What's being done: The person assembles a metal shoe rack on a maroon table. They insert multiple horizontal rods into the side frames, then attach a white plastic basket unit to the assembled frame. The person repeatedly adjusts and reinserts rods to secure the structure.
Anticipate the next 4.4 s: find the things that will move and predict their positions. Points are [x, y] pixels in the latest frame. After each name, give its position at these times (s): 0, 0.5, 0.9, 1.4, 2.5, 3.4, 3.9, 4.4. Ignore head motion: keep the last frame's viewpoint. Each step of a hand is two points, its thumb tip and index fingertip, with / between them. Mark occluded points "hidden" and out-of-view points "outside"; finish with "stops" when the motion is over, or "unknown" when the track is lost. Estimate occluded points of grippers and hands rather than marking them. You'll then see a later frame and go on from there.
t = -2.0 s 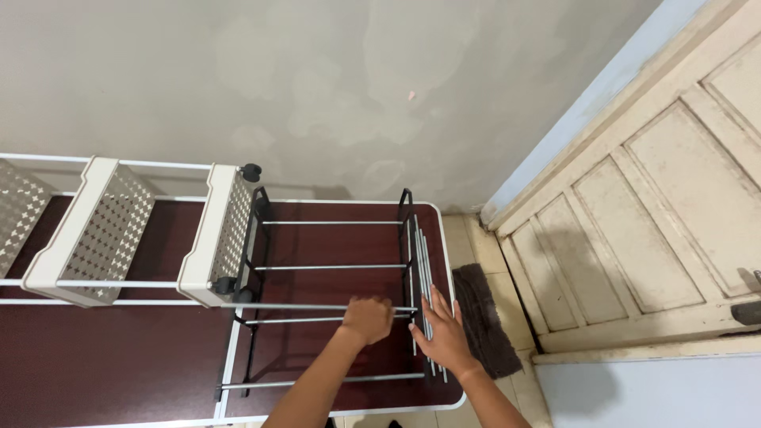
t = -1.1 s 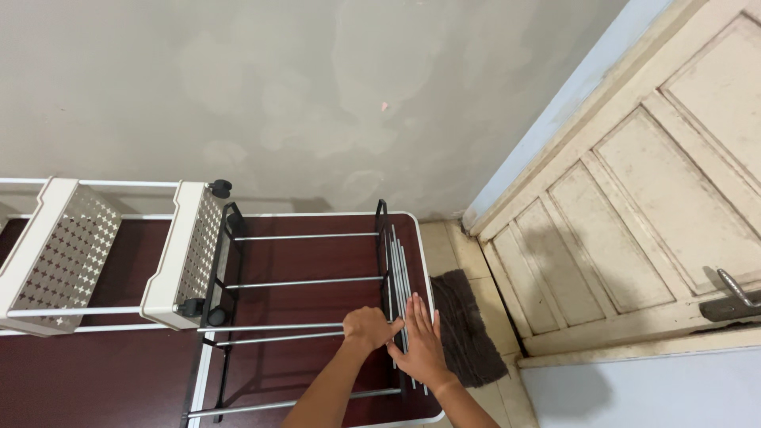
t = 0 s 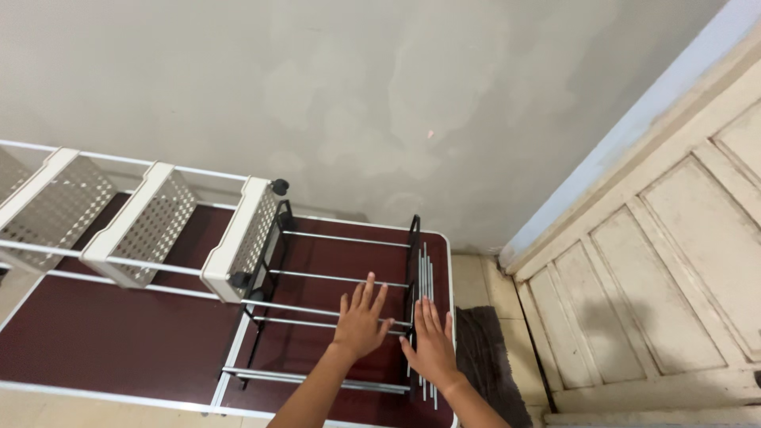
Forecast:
left hand: [391, 321]/[382, 284] [344, 328]/[333, 289] [303, 347]/[288, 308] [263, 349]/[247, 310] [254, 322]/[252, 312] [257, 323]/[242, 299] [248, 341]/[242, 300] [246, 346]/[240, 301]
right hand: [403, 338]/[420, 303] [393, 336]/[406, 298] [366, 345]/[374, 306] [328, 349]/[337, 312] [282, 315]/[271, 305] [282, 315]/[273, 307] [284, 315]/[275, 307] [278, 314]/[275, 311]

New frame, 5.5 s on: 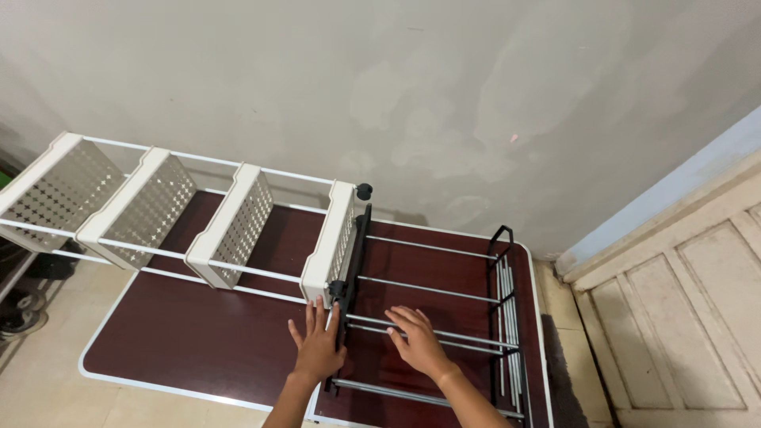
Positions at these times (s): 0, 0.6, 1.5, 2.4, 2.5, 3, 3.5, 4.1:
silver metal rod: hidden hidden hidden [537, 353] [537, 353] [537, 346] [557, 323] [538, 294]
left hand: [341, 349]/[334, 304] [382, 335]/[379, 296] [469, 331]/[471, 294] [533, 349]/[530, 315] [540, 359]/[536, 324] [538, 367]/[534, 332] [546, 366]/[547, 330] [554, 344]/[576, 315]
right hand: [388, 331]/[385, 312] [423, 335]/[429, 308] [504, 334]/[510, 308] [542, 366]/[542, 353] [541, 378]/[542, 366] [537, 383]/[539, 373] [561, 361]/[564, 357] [586, 336]/[584, 327]

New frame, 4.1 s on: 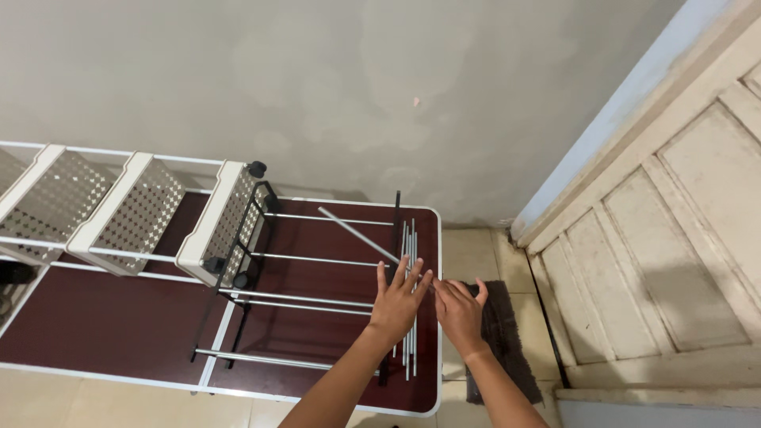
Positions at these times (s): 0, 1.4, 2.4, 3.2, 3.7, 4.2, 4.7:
silver metal rod: [386, 253] [296, 245] [307, 242] stops
left hand: [409, 302]/[429, 271] [347, 267]/[364, 240] [361, 261]/[374, 236] [397, 253]/[376, 257] [404, 251]/[378, 261] [402, 249]/[386, 261] [399, 251]/[386, 250]
right hand: [437, 291]/[435, 282] [372, 267]/[392, 236] [392, 276]/[402, 260] [393, 277]/[404, 261] [395, 281]/[416, 257] stops

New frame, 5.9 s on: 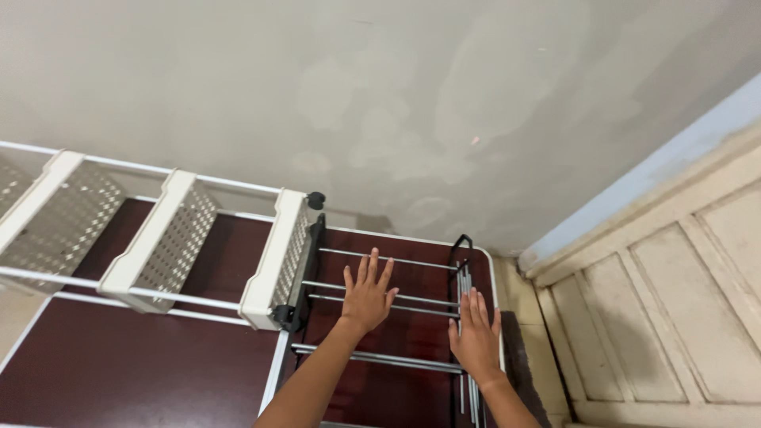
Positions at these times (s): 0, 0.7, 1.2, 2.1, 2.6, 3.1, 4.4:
left hand: [395, 290]/[389, 258] [332, 294]/[326, 256] [314, 299]/[302, 262] [303, 287]/[298, 293] [302, 287]/[299, 288] [304, 288]/[301, 291] [322, 281]/[307, 256]
right hand: [452, 320]/[465, 293] [402, 301]/[409, 272] [365, 298]/[366, 269] [341, 287]/[332, 279] [341, 289]/[333, 280] [335, 288]/[331, 281] [363, 297]/[367, 269]

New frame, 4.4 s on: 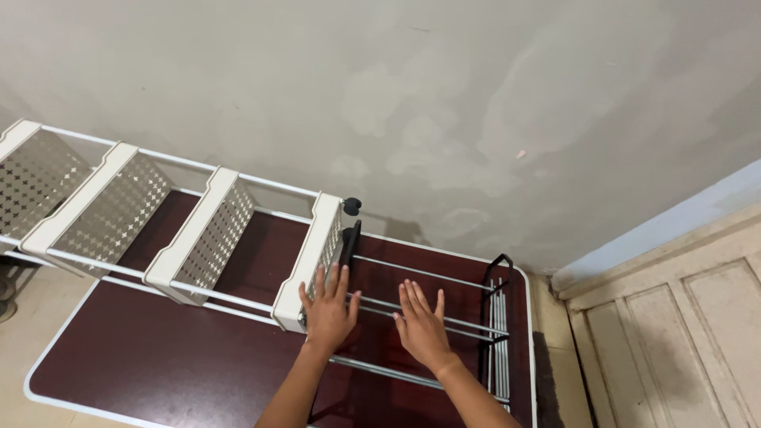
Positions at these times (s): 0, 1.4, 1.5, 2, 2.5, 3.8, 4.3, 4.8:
silver metal rod: hidden [501, 374] [501, 374] [501, 374] [505, 373] [533, 339] [540, 339] [510, 323]
left hand: [355, 294]/[343, 267] [491, 331]/[496, 299] [500, 334]/[505, 302] [529, 351]/[533, 322] [539, 354]/[539, 323] [534, 362]/[540, 330] [525, 359]/[556, 331] [504, 329]/[521, 307]
right hand: [395, 315]/[402, 286] [521, 344]/[529, 323] [528, 347]/[533, 327] [526, 377]/[529, 363] [515, 386]/[516, 388] [546, 374]/[553, 367] [571, 363]/[568, 347] [565, 346]/[560, 327]

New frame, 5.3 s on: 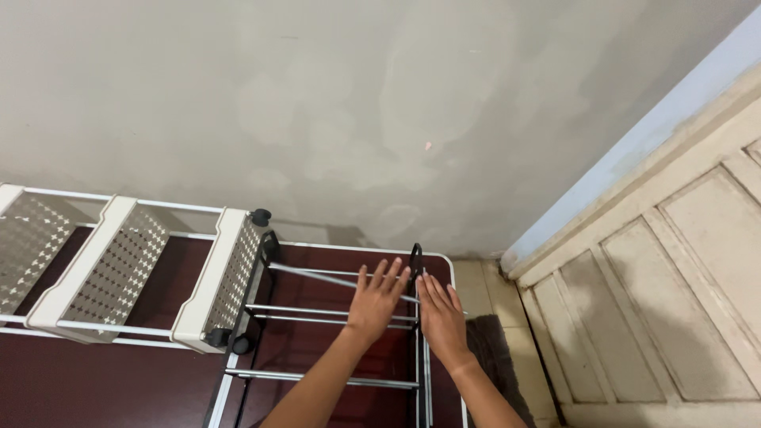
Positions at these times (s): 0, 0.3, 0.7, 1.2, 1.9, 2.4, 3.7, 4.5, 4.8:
silver metal rod: [357, 285] [344, 277] [330, 274] [327, 276] [337, 269] [337, 265] stops
left hand: [388, 297]/[406, 267] [372, 292]/[389, 260] [376, 290]/[393, 264] [370, 282]/[384, 256] [379, 274]/[390, 249] [379, 273]/[390, 247] [433, 263]/[402, 273] [430, 263]/[407, 273] [419, 269]/[406, 257]
right hand: [426, 301]/[422, 278] [418, 295]/[414, 269] [398, 290]/[399, 263] [415, 296]/[440, 273] [423, 297]/[431, 279] stops

